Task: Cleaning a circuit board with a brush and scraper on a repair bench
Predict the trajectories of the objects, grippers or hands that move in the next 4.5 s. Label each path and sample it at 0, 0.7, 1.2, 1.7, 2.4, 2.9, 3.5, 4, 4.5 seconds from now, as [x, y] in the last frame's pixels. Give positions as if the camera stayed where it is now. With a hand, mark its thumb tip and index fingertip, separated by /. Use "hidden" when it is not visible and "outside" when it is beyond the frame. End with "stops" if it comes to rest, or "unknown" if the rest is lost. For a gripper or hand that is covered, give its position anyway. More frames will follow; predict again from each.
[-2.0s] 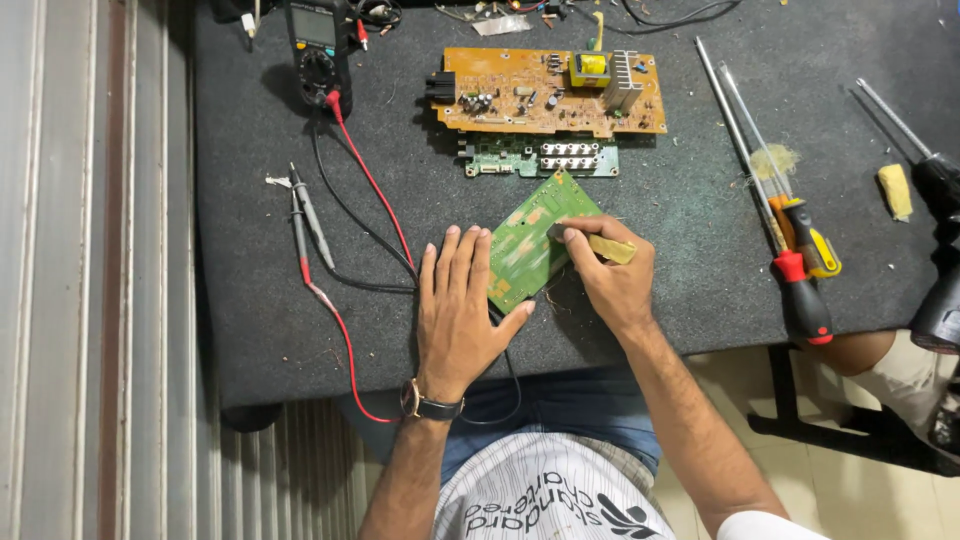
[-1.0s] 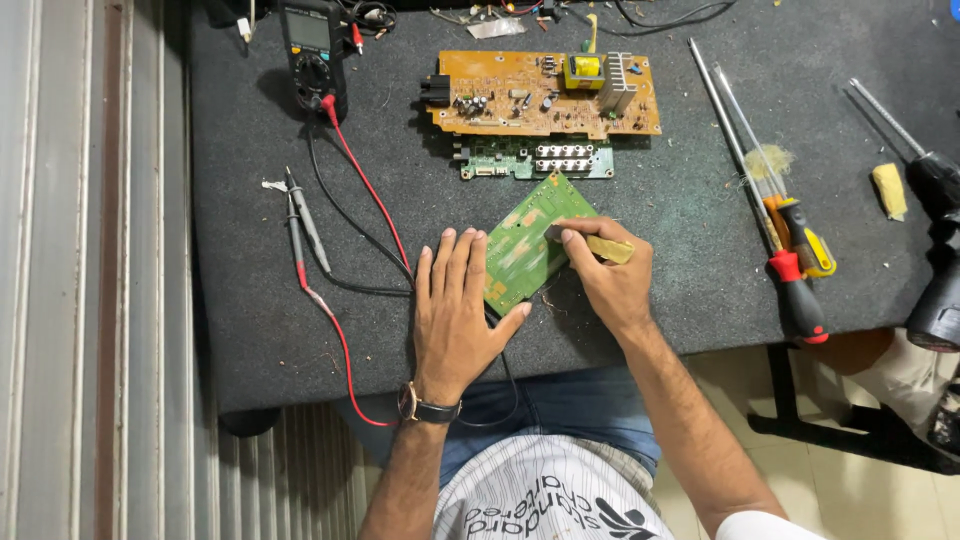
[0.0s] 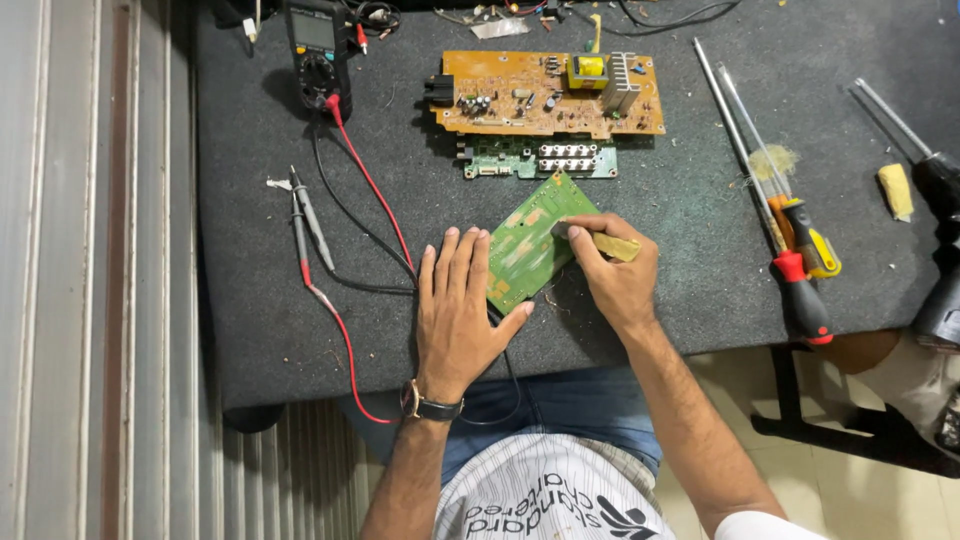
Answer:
right hand: [574, 225]/[569, 215] [571, 228]/[567, 218] [566, 230]/[562, 220] [562, 234]/[558, 224] [565, 232]/[558, 222] [558, 236]/[553, 226] [564, 230]/[560, 220] [553, 239]/[550, 228] [556, 240]/[551, 229]

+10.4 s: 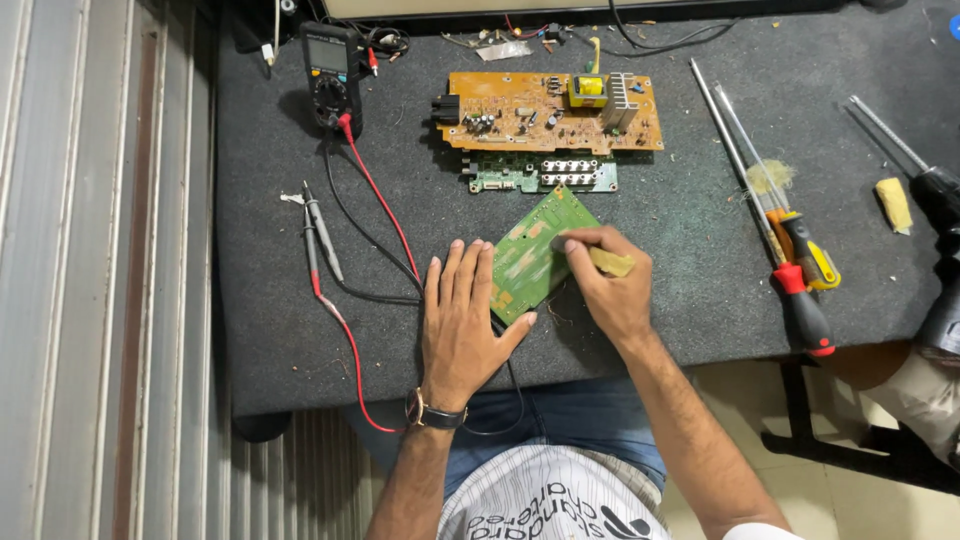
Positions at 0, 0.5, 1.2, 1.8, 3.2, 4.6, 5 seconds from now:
green rectangular circuit board: [538, 255] [538, 255] [540, 255] [552, 254] [530, 227] [535, 233] [534, 233]
scraper blade with yellow taped handle: [597, 256] [591, 260] [583, 272] [693, 291] [690, 284] [858, 233] [853, 230]
left hand: [537, 316]/[490, 245] [539, 317]/[491, 246] [539, 318]/[491, 246] [563, 316]/[532, 245] [522, 279]/[493, 197] [529, 277]/[501, 201] [527, 277]/[499, 202]
right hand: [571, 239]/[562, 232] [564, 246]/[557, 237] [553, 258]/[547, 249] [676, 268]/[676, 253] [663, 257]/[657, 248] [827, 225]/[828, 248] [798, 237]/[813, 250]

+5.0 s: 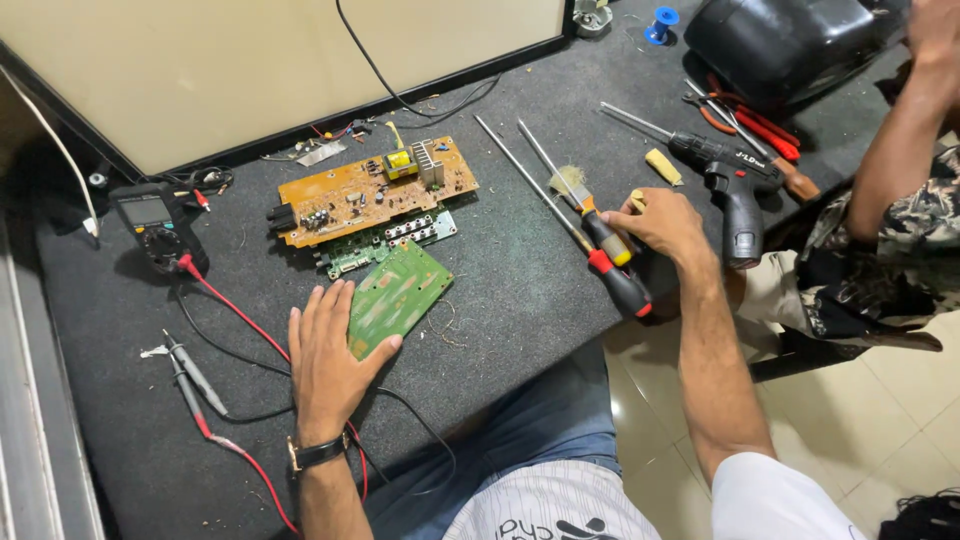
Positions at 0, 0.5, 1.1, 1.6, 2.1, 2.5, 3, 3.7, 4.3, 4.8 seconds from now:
green rectangular circuit board: [393, 299] [393, 302] [391, 301] [390, 307] [390, 307] [365, 313] [361, 312] [368, 314] [377, 313] [356, 331]
scraper blade with yellow taped handle: [638, 199] [624, 205] [669, 191] [463, 341] [492, 252] [448, 282] [440, 284] [449, 289] [458, 289] [444, 289]
orange-handled paintbrush: [590, 208] [590, 212] [618, 187] [429, 374] [318, 413] [356, 402] [363, 348] [425, 354] [371, 420] hidden
left hand: [401, 338]/[352, 284] [400, 337]/[350, 284] [396, 337]/[349, 286] [442, 367]/[425, 324] [335, 379]/[296, 345] [377, 374]/[356, 343] [371, 331]/[356, 311] [437, 333]/[428, 308] [408, 394]/[420, 371] [464, 425]/[490, 369]
right hand: [605, 219]/[623, 224] [586, 220]/[602, 224] [619, 195]/[630, 193] [428, 370]/[438, 360] [470, 239]/[445, 260] [429, 283]/[415, 264] [422, 285]/[408, 268] [421, 285]/[409, 269] [427, 285]/[413, 274] [432, 289]/[417, 277]

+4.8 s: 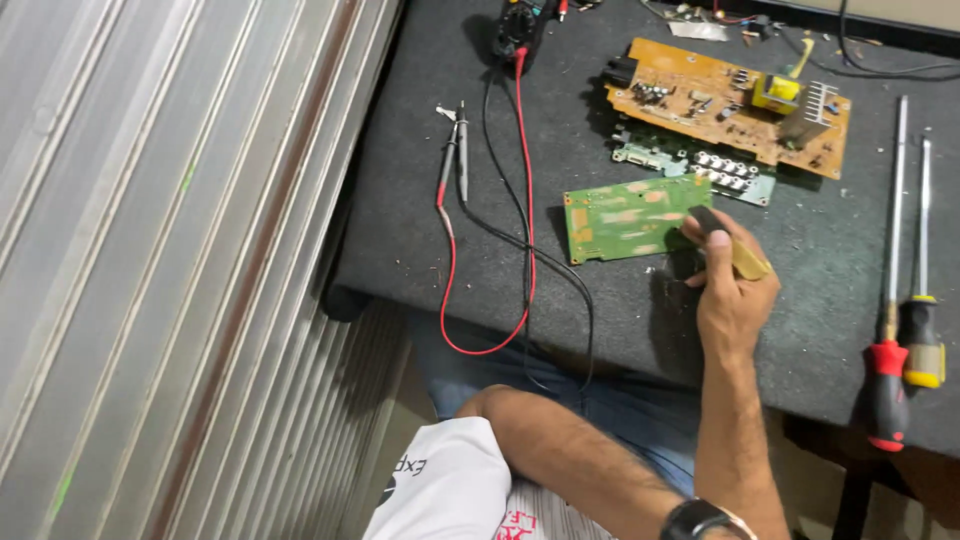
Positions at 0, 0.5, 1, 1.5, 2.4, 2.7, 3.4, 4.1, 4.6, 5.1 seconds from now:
green rectangular circuit board: [638, 218] [632, 214] [632, 213] [630, 216] [644, 202] [643, 199] [643, 206] [649, 228] [662, 238] [676, 233]
scraper blade with yellow taped handle: [730, 245] [724, 241] [726, 239] [753, 261] [721, 184] [700, 188] [686, 192] hidden hidden hidden
orange-handled paintbrush: hidden hidden hidden [653, 284] [551, 196] [551, 194] [555, 200] [561, 201] [567, 215] [571, 215]
left hand: [774, 393]/[807, 363] [693, 316]/[723, 311] [917, 470]/outside [759, 372]/[810, 344] [581, 202]/[583, 167] [581, 200]/[583, 167] [585, 201]/[589, 171] [595, 206]/[590, 181] [599, 222]/[601, 195] [600, 224]/[609, 195]
right hand: [720, 236]/[711, 213] [714, 229]/[703, 209] [713, 227]/[704, 206] [725, 243]/[727, 232] [706, 175]/[735, 172] [705, 194]/[713, 163] [685, 187]/[688, 187] [717, 181]/[721, 194] [731, 179]/[737, 196] [737, 175]/[737, 177]

